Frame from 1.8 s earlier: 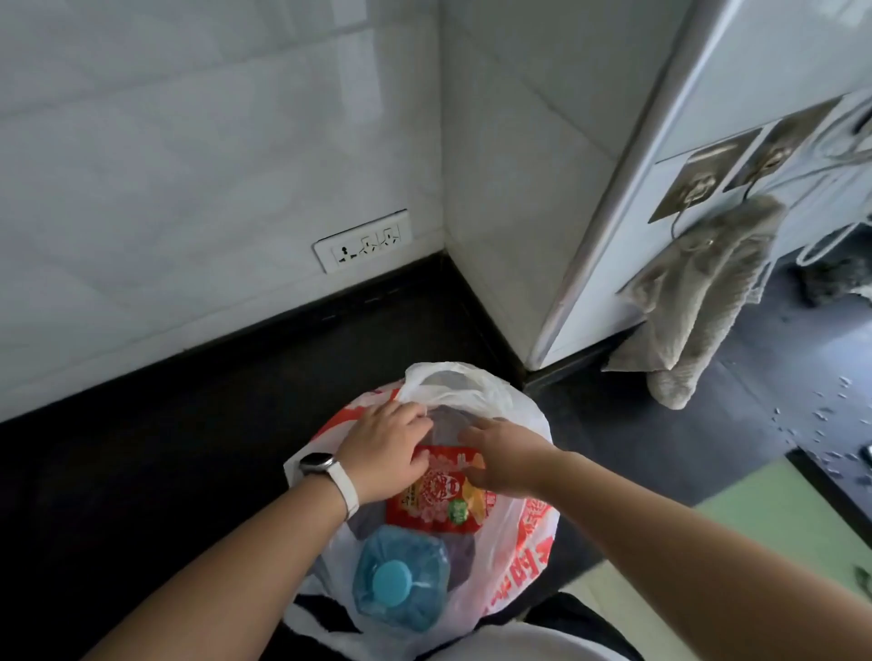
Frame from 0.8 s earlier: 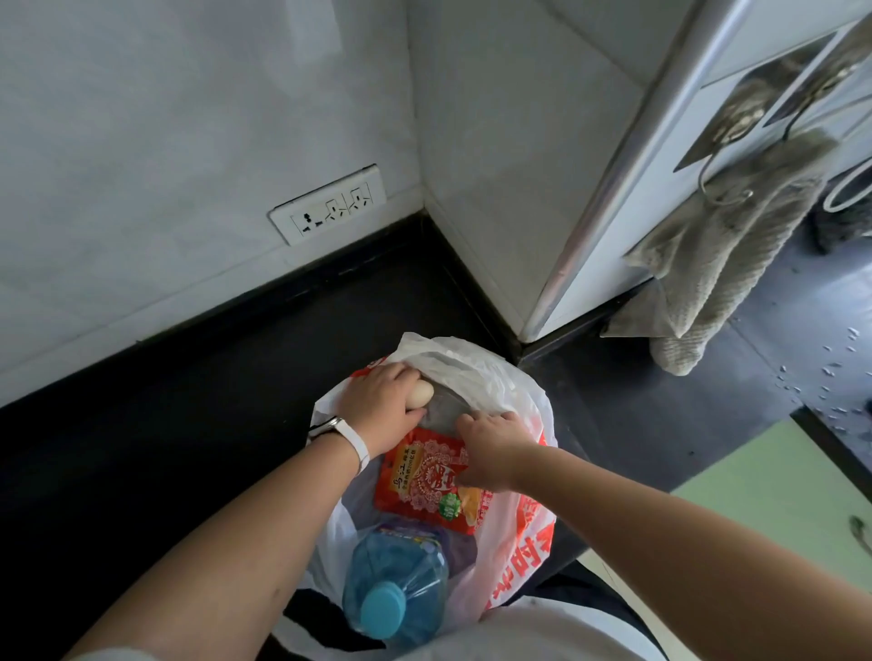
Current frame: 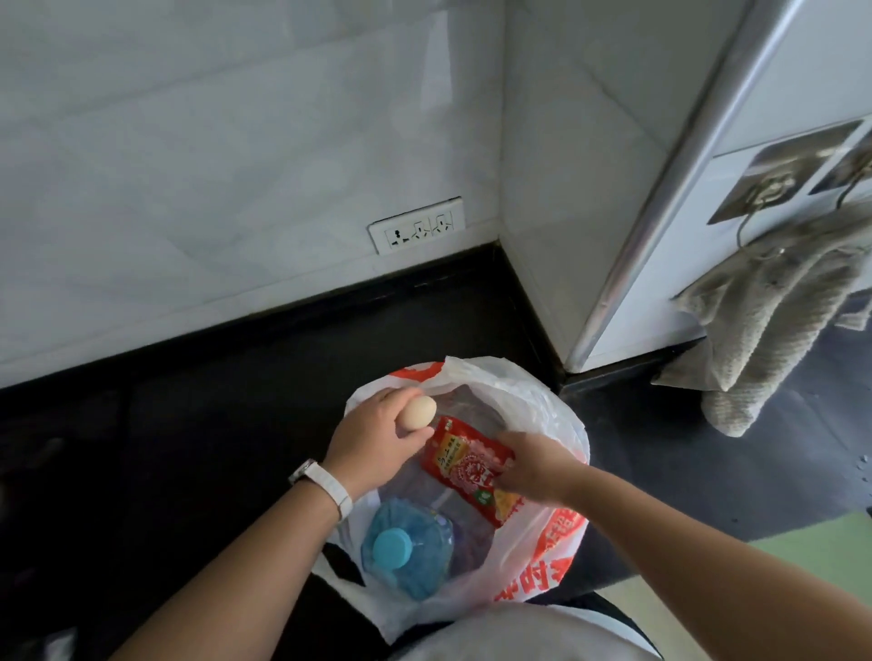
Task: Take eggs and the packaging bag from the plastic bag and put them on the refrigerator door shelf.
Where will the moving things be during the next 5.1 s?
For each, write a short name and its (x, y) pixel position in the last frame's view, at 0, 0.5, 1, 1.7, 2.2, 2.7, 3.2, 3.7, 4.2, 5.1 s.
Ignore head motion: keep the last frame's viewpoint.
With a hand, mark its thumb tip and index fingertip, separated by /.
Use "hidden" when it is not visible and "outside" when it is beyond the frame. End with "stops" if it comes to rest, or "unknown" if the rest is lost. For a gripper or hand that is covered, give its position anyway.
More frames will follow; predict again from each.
beige egg: (416, 412) (402, 395) (446, 493) outside hidden hidden hidden hidden hidden hidden
red food packet: (471, 469) (479, 380) (506, 413) outside outside hidden hidden hidden hidden hidden
left hand: (431, 427)/(424, 389) (426, 407)/(405, 364) (458, 476)/(416, 428) outside unknown
right hand: (492, 479)/(482, 449) (495, 389)/(499, 372) (523, 419)/(510, 380) outside unknown

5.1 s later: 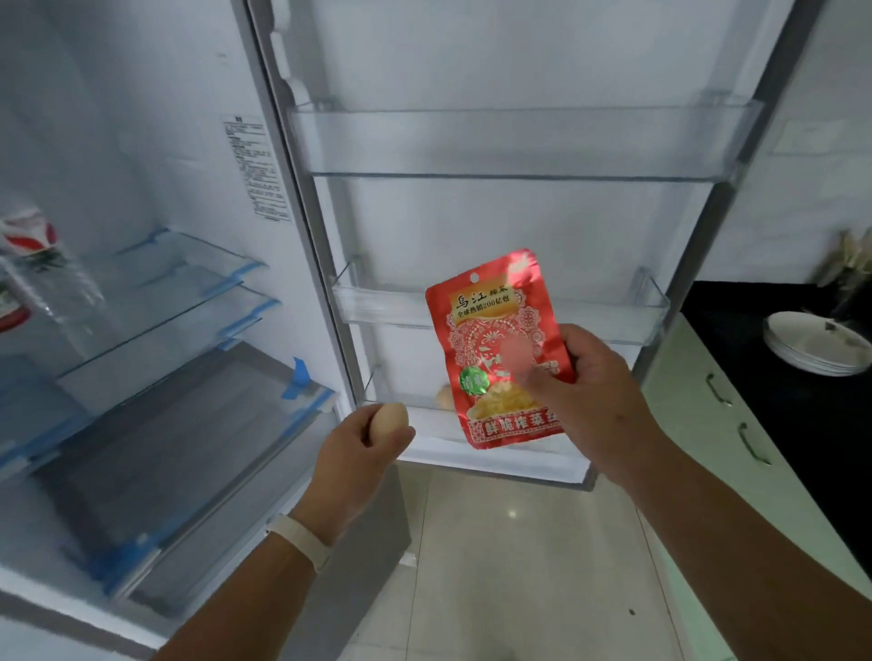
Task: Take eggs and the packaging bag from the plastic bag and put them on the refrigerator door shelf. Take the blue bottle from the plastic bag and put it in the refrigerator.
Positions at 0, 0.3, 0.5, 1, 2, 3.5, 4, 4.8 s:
beige egg: (388, 424) (408, 371) (409, 365) (418, 370) hidden (415, 392) (415, 392) hidden
red food packet: (500, 349) (505, 244) (474, 231) (483, 278) (483, 304) (477, 295) (477, 295) hidden
left hand: (409, 424)/(392, 404) (430, 372)/(417, 355) (431, 366)/(416, 352) (427, 373)/(420, 377) (433, 401)/(425, 406) (543, 430)/(556, 412) (809, 642)/(817, 590) unknown
right hand: (512, 360)/(516, 339) (533, 260)/(536, 238) (514, 232)/(509, 217) (494, 257)/(498, 253) (487, 270)/(484, 245) (619, 400)/(644, 383) outside unknown

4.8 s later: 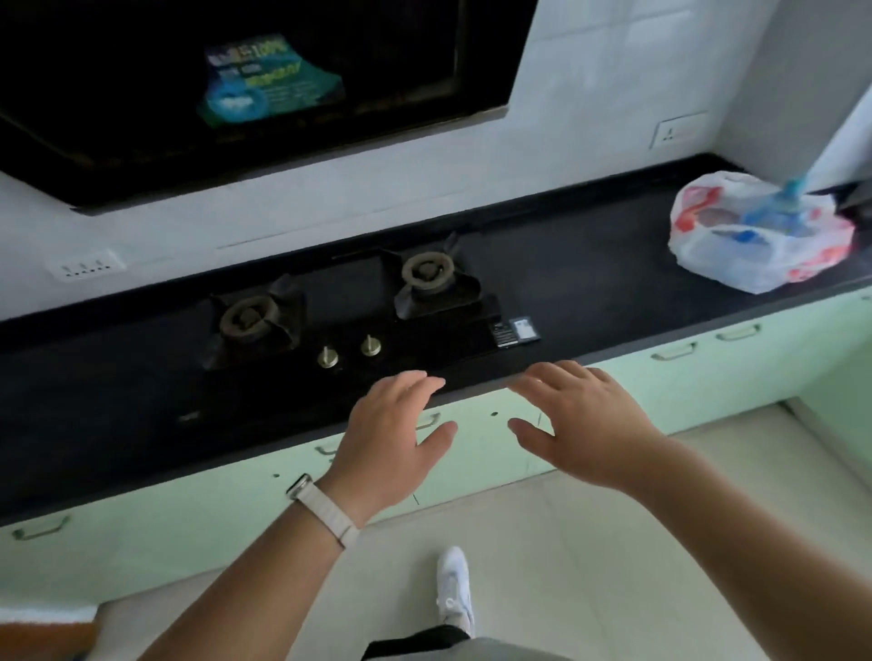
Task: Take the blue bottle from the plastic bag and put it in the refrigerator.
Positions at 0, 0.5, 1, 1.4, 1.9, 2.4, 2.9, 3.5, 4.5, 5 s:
blue drink bottle: (773, 221) (773, 221) (773, 221) (773, 221) (773, 221) (773, 221) (771, 220) (751, 247) (795, 155) (836, 120)
left hand: (453, 422)/(440, 381) (557, 298)/(555, 281) (656, 259)/(660, 255) (750, 248)/(745, 233) (812, 215)/(797, 199) (790, 205)/(775, 190) (781, 224)/(765, 200) (780, 250)/(750, 225) (832, 138)/(795, 131) outside/(844, 92)
right hand: (513, 420)/(514, 393) (613, 305)/(624, 285) (725, 275)/(744, 259) (839, 266)/(850, 253) outside (863, 217)/(857, 208) (804, 218)/(797, 204) (790, 252)/(764, 247) (838, 155)/(791, 176) outside/(829, 140)

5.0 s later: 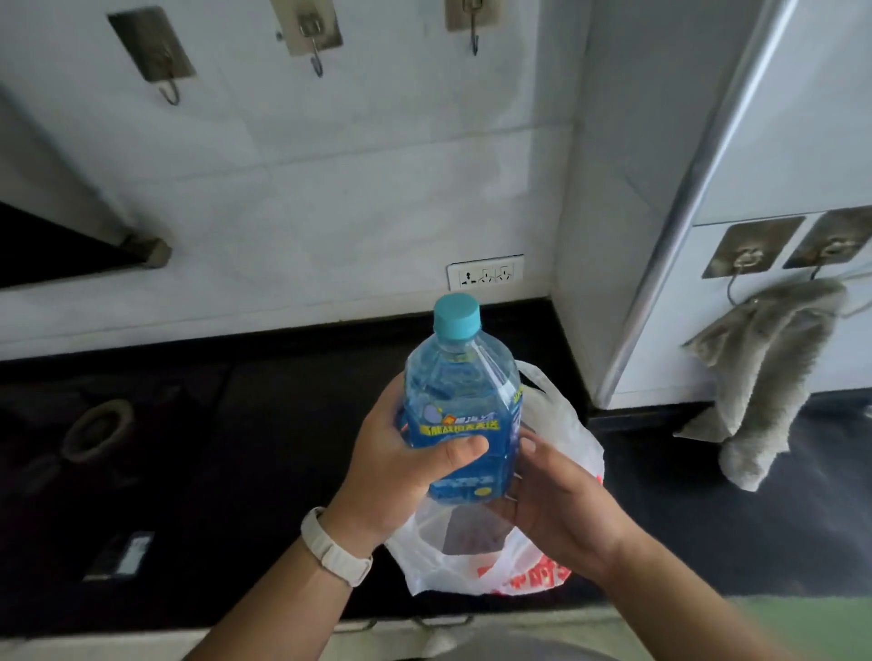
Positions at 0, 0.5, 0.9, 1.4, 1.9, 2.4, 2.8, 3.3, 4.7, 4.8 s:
blue drink bottle: (462, 409) (377, 483) outside outside hidden hidden hidden hidden hidden hidden
left hand: (476, 437)/(452, 378) (411, 524)/(347, 461) outside outside unknown
right hand: (504, 443)/(472, 428) (432, 507)/(385, 497) outside outside unknown

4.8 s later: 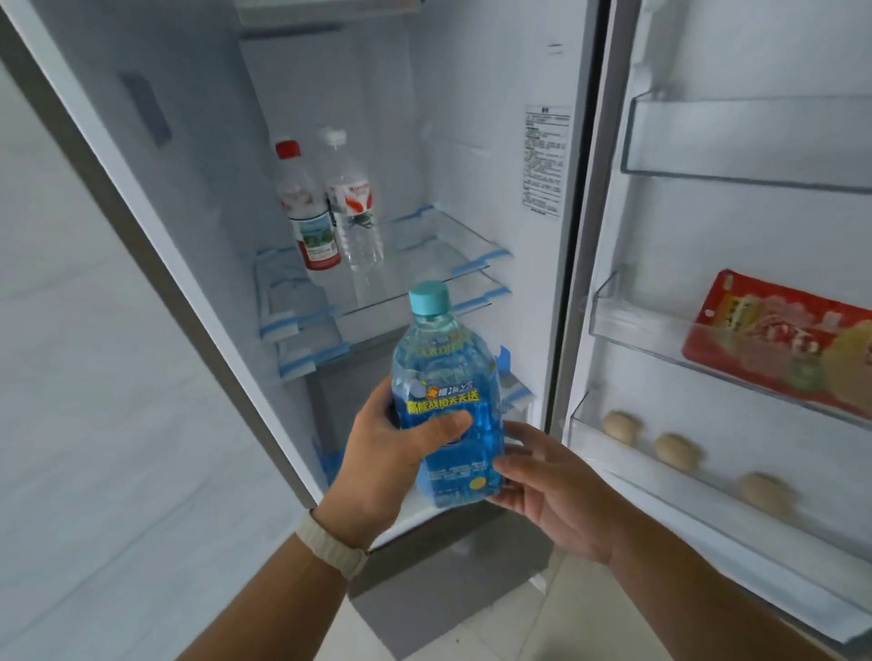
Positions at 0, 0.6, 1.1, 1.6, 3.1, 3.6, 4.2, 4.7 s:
blue drink bottle: (447, 405) (416, 376) (400, 408) (403, 403) (422, 393) (420, 408) (392, 414) (368, 396)
left hand: (464, 420)/(442, 383) (441, 365)/(412, 352) (410, 406)/(388, 388) (411, 407)/(386, 384) (419, 411)/(393, 384) (402, 421)/(380, 398) (387, 423)/(369, 406) (381, 402)/(367, 390)
right hand: (491, 466)/(476, 436) (458, 400)/(443, 390) (422, 434)/(415, 413) (416, 419)/(416, 402) (439, 361)/(448, 364) (456, 396)/(464, 401) (427, 431)/(431, 423) (386, 417)/(396, 411)

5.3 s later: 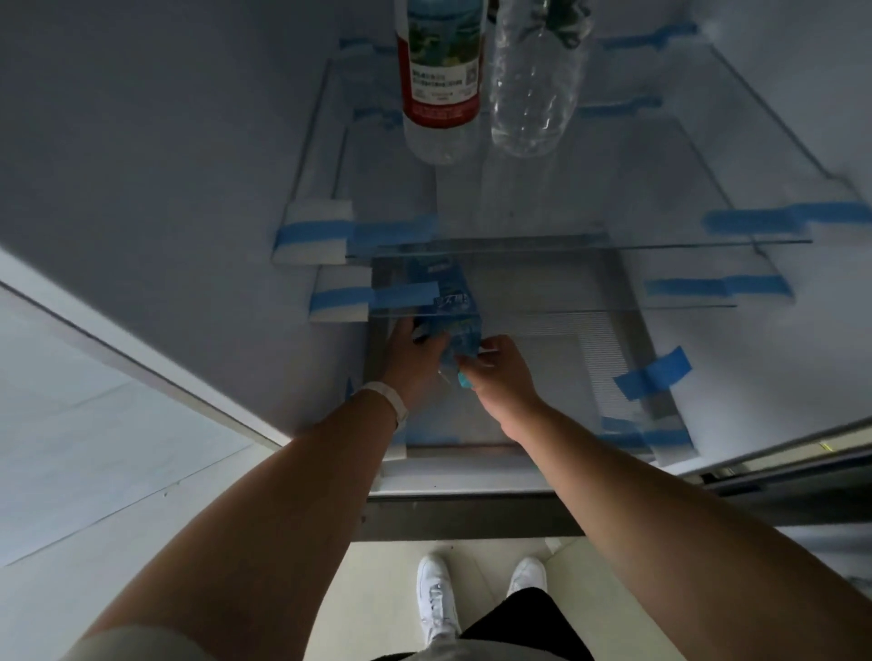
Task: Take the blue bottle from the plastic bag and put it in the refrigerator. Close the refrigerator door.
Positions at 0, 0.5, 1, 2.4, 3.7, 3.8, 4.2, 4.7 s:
refrigerator door: (811, 552) (811, 552) (811, 552) (811, 552) (811, 552) (811, 552) outside outside
left hand: (456, 333)/(448, 315) (453, 332)/(462, 318) (465, 414)/(459, 369) unknown
right hand: (452, 357)/(473, 353) (471, 357)/(481, 353) (546, 431)/(556, 396) unknown

